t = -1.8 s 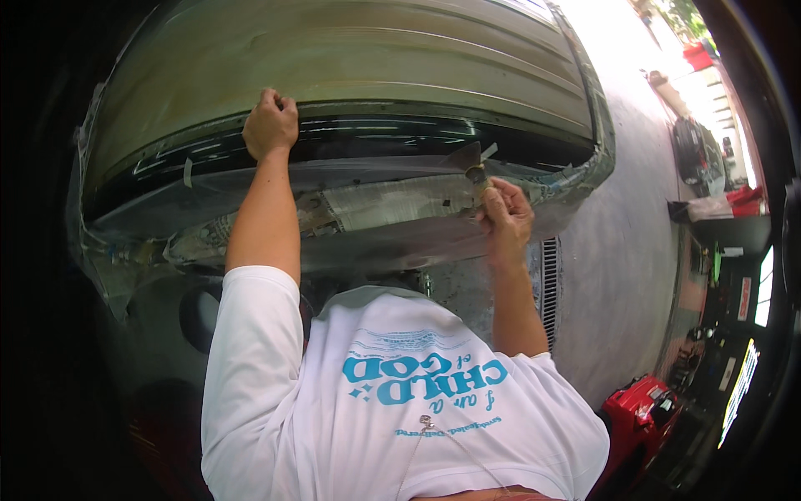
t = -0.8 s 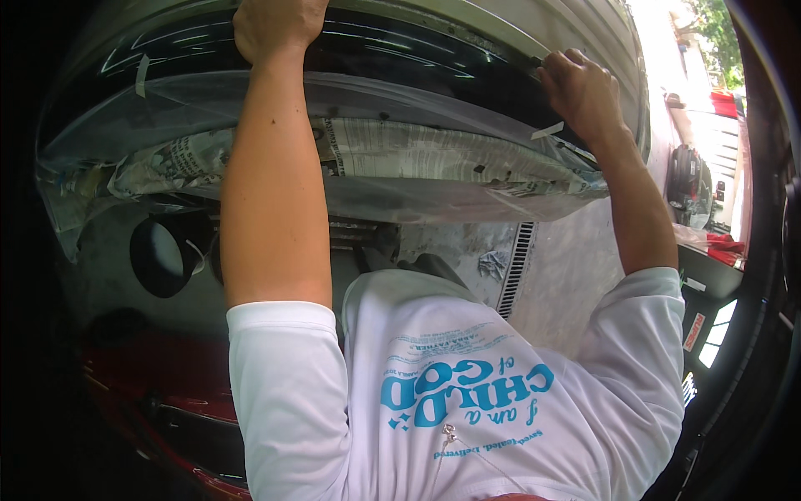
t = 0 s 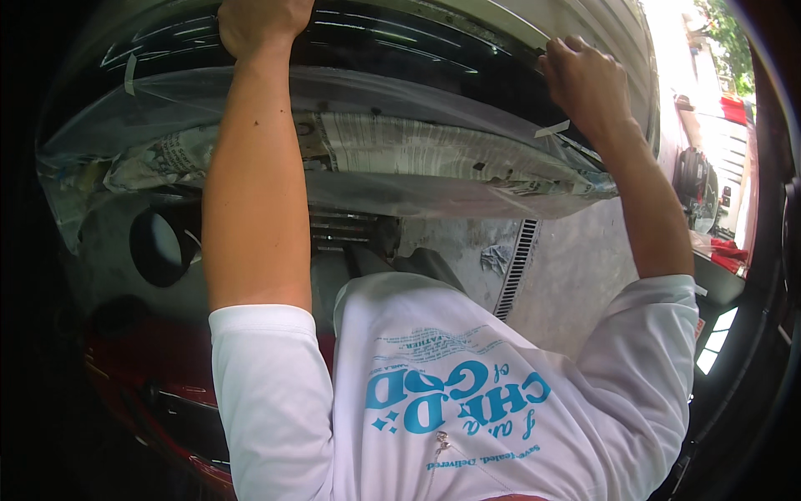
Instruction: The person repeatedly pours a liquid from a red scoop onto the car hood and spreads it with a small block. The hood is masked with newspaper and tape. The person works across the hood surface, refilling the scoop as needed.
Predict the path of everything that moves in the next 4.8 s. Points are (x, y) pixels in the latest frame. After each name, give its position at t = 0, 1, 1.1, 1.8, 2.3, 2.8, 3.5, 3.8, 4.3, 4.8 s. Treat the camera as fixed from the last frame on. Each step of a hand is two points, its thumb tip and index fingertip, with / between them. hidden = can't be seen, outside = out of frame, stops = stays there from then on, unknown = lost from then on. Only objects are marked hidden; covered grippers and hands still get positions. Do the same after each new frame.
metal scraper with wooden handle: (543, 59) (545, 47) (544, 52) (546, 50) (543, 48) (532, 45) (534, 39) (531, 35) stops
right hand: (547, 57)/(556, 52) (548, 42)/(561, 36) (553, 50)/(562, 45) (553, 54)/(560, 44) (555, 47)/(566, 46) (539, 47)/(552, 41) (541, 44)/(553, 37) (538, 28)/(556, 26) (530, 31)/(548, 25) (529, 37)/(545, 29)

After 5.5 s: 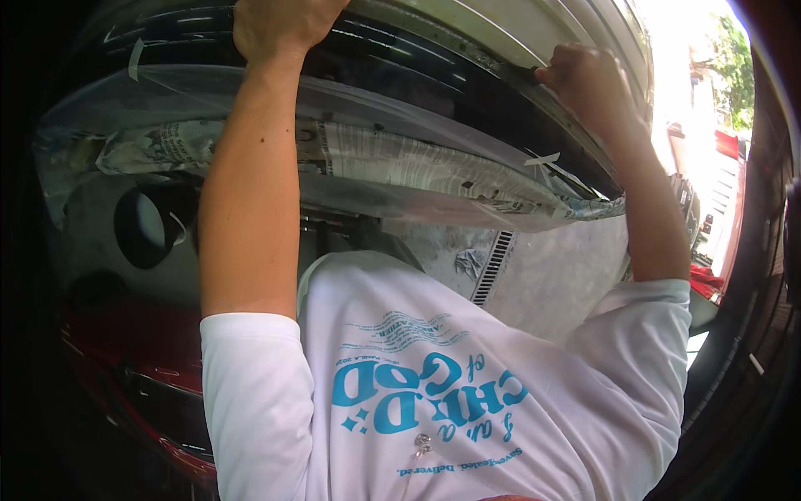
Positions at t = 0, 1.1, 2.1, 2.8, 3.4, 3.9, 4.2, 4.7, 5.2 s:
metal scraper with wooden handle: (534, 74) (534, 71) (533, 62) (538, 76) (538, 73) (540, 74) (546, 77) (535, 72) (603, 78)
right hand: (541, 69)/(559, 66) (541, 67)/(556, 64) (544, 65)/(559, 60) (544, 78)/(561, 76) (544, 69)/(560, 66) (546, 73)/(564, 73) (548, 66)/(563, 64) (540, 66)/(559, 65) (619, 91)/(621, 92)

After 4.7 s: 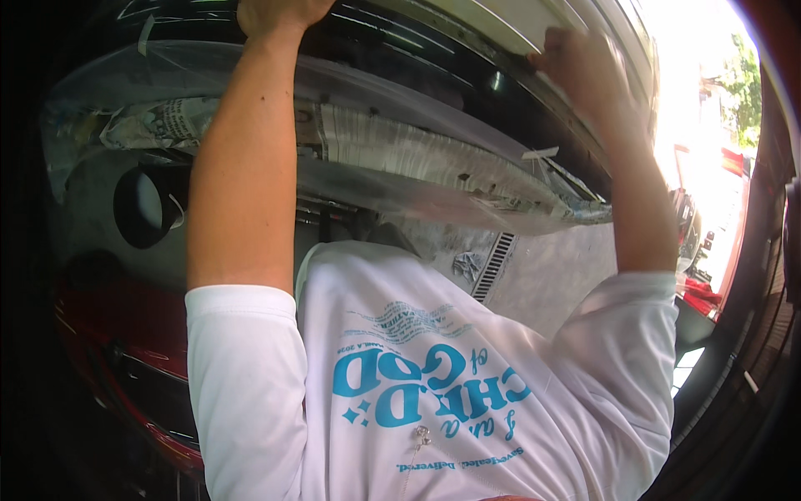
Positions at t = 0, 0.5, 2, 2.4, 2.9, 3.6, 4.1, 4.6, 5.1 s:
metal scraper with wooden handle: (532, 61) (600, 67) (437, 263) (526, 269) (541, 216) (525, 63) (517, 62) (514, 57) (533, 69)
left hand: outside outside (463, 186)/(455, 186) outside outside outside outside outside outside
right hand: (537, 55)/(556, 54) (616, 80)/(620, 82) (458, 271)/(449, 261) (530, 286)/(525, 273) (548, 218)/(551, 198) (511, 60)/(531, 47) (508, 62)/(524, 60) (508, 60)/(521, 59) (527, 72)/(538, 71)

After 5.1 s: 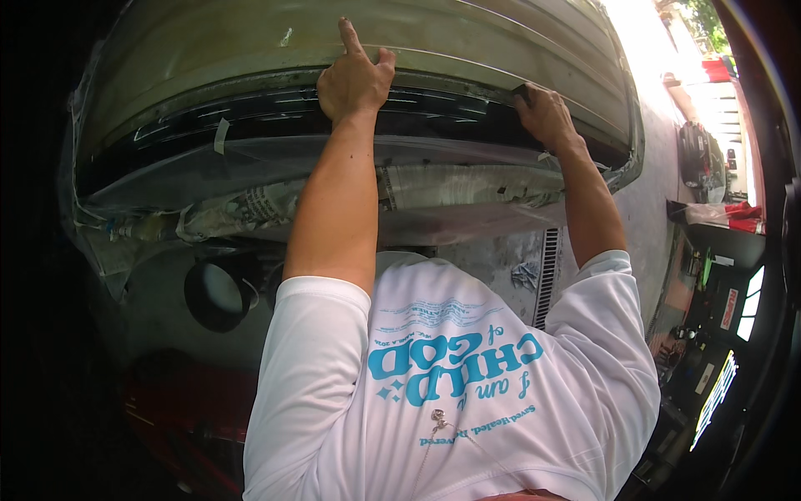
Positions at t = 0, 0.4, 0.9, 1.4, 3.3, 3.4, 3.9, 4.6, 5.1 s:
metal scraper with wooden handle: (523, 94) (536, 102) (554, 102) (560, 246) (498, 257) (494, 258) (444, 279) (425, 270) (409, 280)
left hand: (386, 53)/(341, 25) (389, 52)/(343, 25) (390, 53)/(343, 25) (377, 45)/(346, 26) (298, 345)/(302, 341) (300, 350)/(304, 346) (308, 319)/(309, 323) (323, 294)/(325, 297) (297, 312)/(288, 312)
right hand: (520, 98)/(526, 93) (528, 103)/(535, 100) (544, 104)/(554, 106) (570, 222)/(562, 224) (486, 235)/(484, 242) (482, 236)/(480, 243) (426, 270)/(430, 274) (412, 264)/(417, 266) (402, 283)/(400, 275)

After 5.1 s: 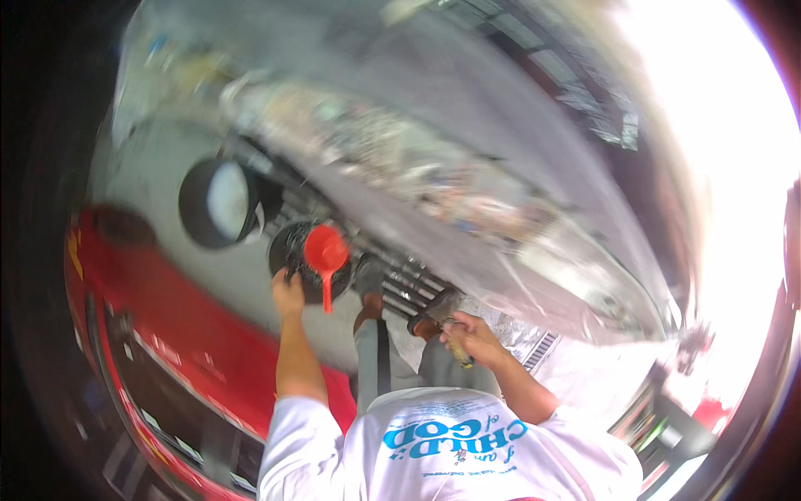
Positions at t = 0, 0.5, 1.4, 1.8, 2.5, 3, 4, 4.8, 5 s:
metal scraper with wooden handle: (452, 328) (579, 335) (681, 205) (684, 210) (688, 223) (691, 226) (687, 222) (685, 219) (682, 218)
left hand: (296, 275)/(285, 268) (621, 58)/(603, 20) (627, 79)/(600, 34) (636, 84)/(616, 33) (641, 88)/(627, 29) (644, 90)/(626, 28) (653, 104)/(623, 24) stops
right hand: (446, 328)/(443, 315) (576, 346)/(567, 339) (680, 214)/(685, 214) (681, 210)/(683, 210) (685, 220)/(688, 224) (685, 219)/(689, 227) (681, 218)/(686, 221) (680, 216)/(685, 216) (677, 214)/(682, 214)

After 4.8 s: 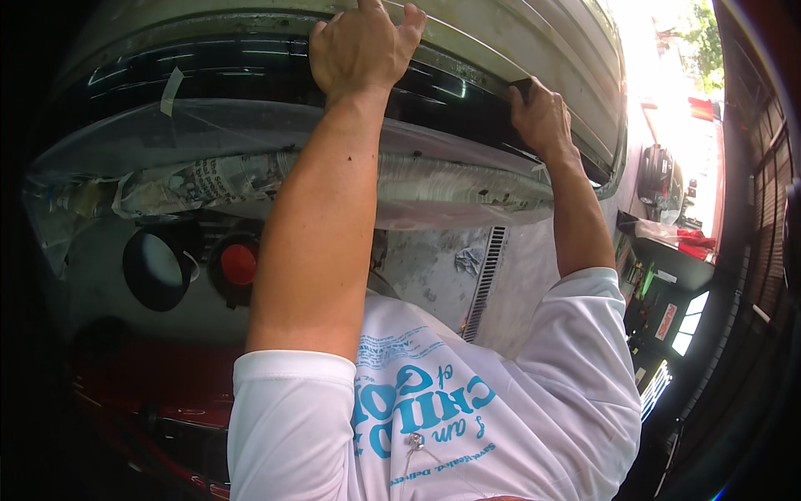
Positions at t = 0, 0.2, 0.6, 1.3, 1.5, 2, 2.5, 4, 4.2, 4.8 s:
metal scraper with wooden handle: (523, 90) (516, 92) (522, 88) (518, 88) (535, 100) (533, 257) (513, 285) (534, 273) (543, 272) (563, 160)
left hand: (411, 14)/outside (406, 15)/outside (412, 13)/outside (413, 8)/outside (411, 9)/outside (409, 8)/outside (513, 243)/(503, 240) (568, 129)/(529, 102) (579, 134)/(551, 104) (405, 9)/(368, 1)
right hand: (513, 91)/(526, 87) (506, 92)/(517, 87) (513, 90)/(528, 91) (510, 88)/(524, 88) (528, 99)/(542, 101) (536, 246)/(534, 237) (518, 267)/(519, 258) (540, 265)/(538, 265) (551, 264)/(548, 265) (561, 172)/(559, 156)

